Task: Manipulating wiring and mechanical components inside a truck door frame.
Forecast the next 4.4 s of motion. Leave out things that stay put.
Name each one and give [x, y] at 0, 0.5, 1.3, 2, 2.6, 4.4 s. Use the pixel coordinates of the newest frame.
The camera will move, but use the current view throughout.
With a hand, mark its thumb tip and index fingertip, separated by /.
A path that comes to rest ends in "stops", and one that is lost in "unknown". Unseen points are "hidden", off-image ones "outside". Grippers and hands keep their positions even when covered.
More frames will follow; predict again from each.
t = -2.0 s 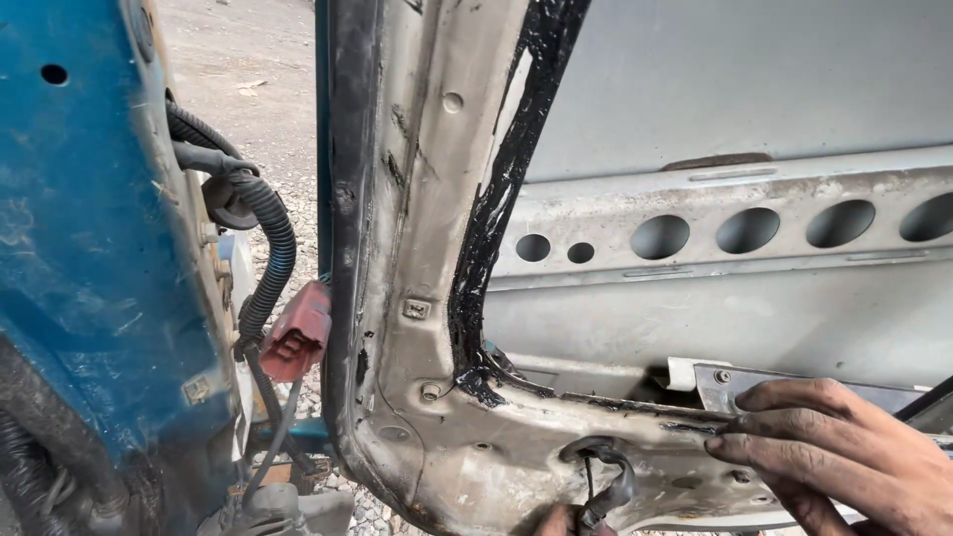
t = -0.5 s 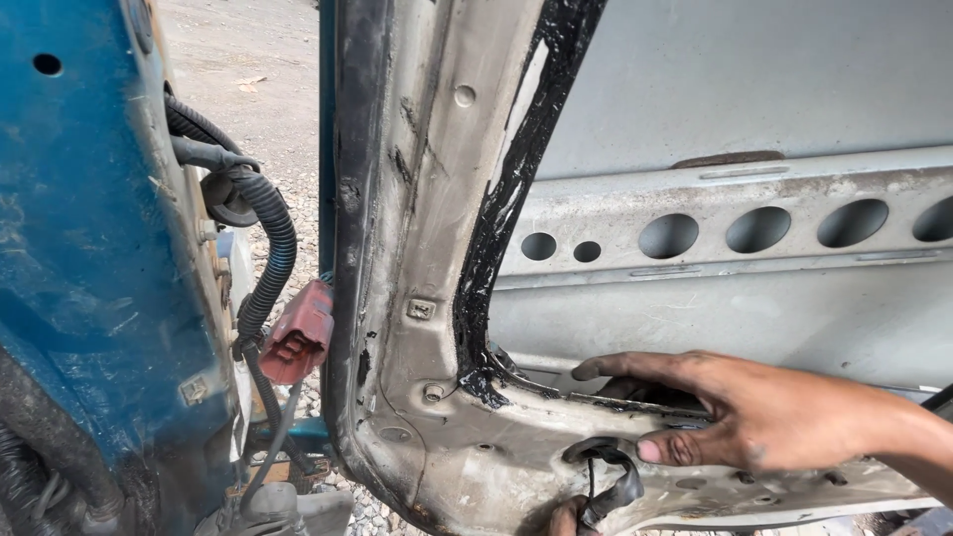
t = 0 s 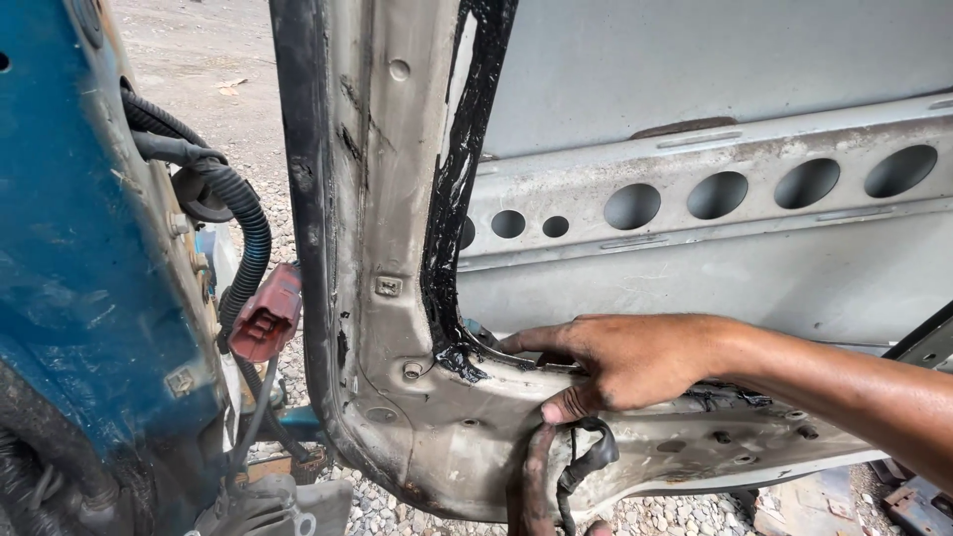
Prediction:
left hand: [577, 492]/[514, 433] [610, 485]/[568, 450] [570, 475]/[555, 426] [574, 467]/[550, 450] [589, 468]/[563, 460] [550, 452]/[547, 439]
right hand: [543, 422]/[507, 363] [542, 415]/[512, 368] [537, 425]/[477, 326] [548, 424]/[472, 312] [563, 436]/[492, 350] [870, 509]/[585, 302]

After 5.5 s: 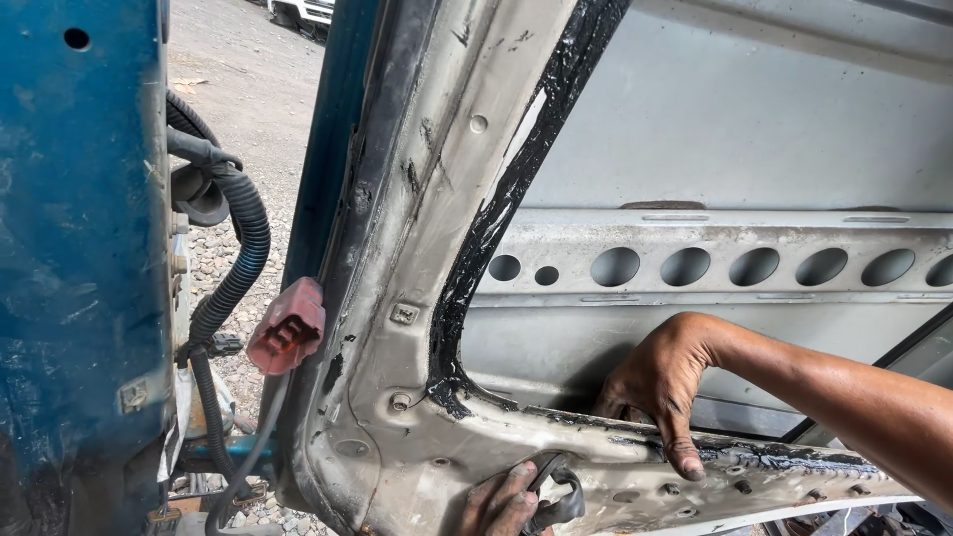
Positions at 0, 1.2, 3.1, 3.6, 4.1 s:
black taped wiring harness: [564, 503] [559, 494] hidden hidden [584, 500]
right hand: [703, 482]/[605, 459] [676, 437]/[569, 430] [759, 475]/[694, 425] [749, 464]/[709, 437] [764, 451]/[724, 457]

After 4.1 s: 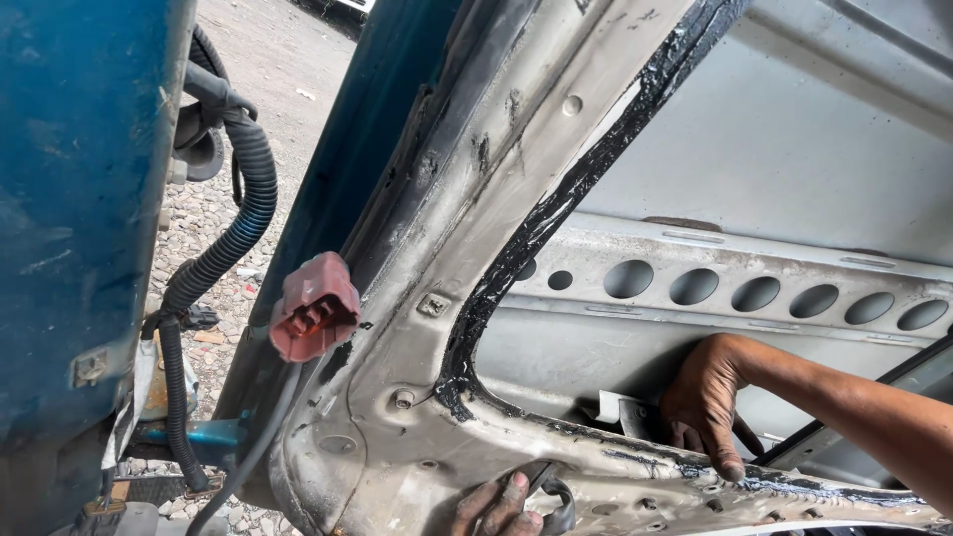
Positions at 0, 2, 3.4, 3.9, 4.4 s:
black taped wiring harness: [558, 512] [554, 517] [551, 495] [526, 509] [510, 517]
right hand: [739, 476]/[692, 477] [656, 460]/[587, 407] [536, 480]/[511, 449] [614, 438]/[576, 412] [527, 529]/[538, 486]

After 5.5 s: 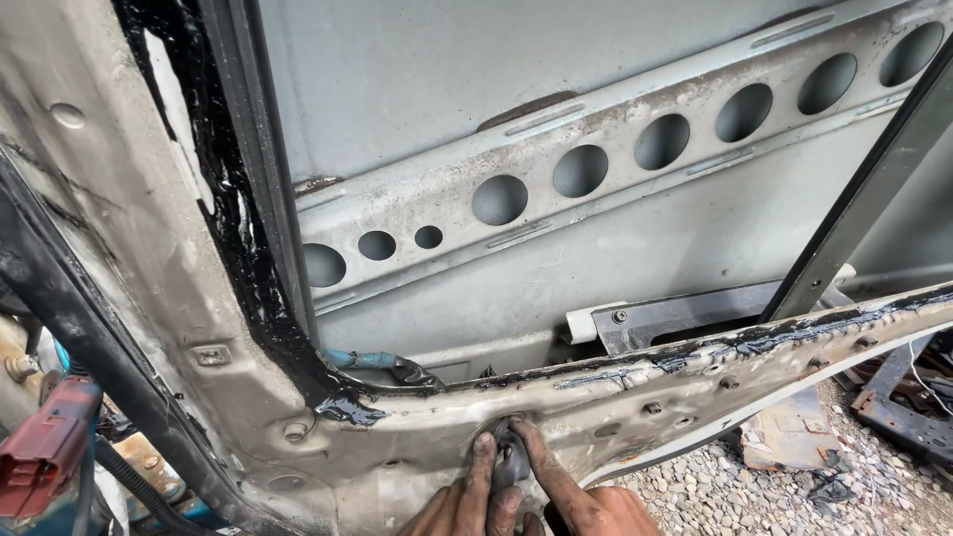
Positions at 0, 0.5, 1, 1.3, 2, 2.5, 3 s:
black taped wiring harness: [511, 465] [513, 460] [518, 456] [512, 448] [535, 468] [524, 454] [525, 467]
left hand: [502, 492]/[479, 438] [534, 484]/[481, 435] [553, 465]/[487, 416] [530, 464]/[486, 411] [556, 492]/[505, 418] [535, 488]/[491, 410] [527, 509]/[503, 429]
right hand: [558, 494]/[525, 416] [560, 505]/[526, 416] [547, 506]/[536, 417] [558, 495]/[536, 416] [558, 484]/[542, 424] [538, 485]/[523, 418] [560, 487]/[533, 429]

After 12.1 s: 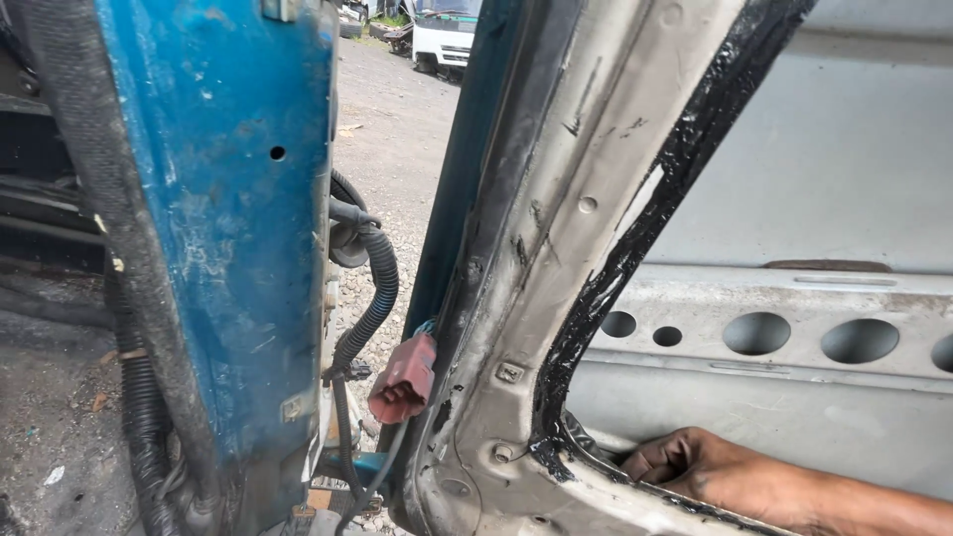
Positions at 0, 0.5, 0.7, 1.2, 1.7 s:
black taped wiring harness: [603, 451] [610, 438] [617, 409] [625, 415] [610, 426]
red connector with blue wires: [402, 380] [402, 380] [201, 469] [373, 396] [385, 398]
right hand: [655, 513]/[623, 491] [652, 488]/[609, 445] [625, 447]/[598, 410] [610, 433]/[594, 389] [641, 477]/[630, 474]

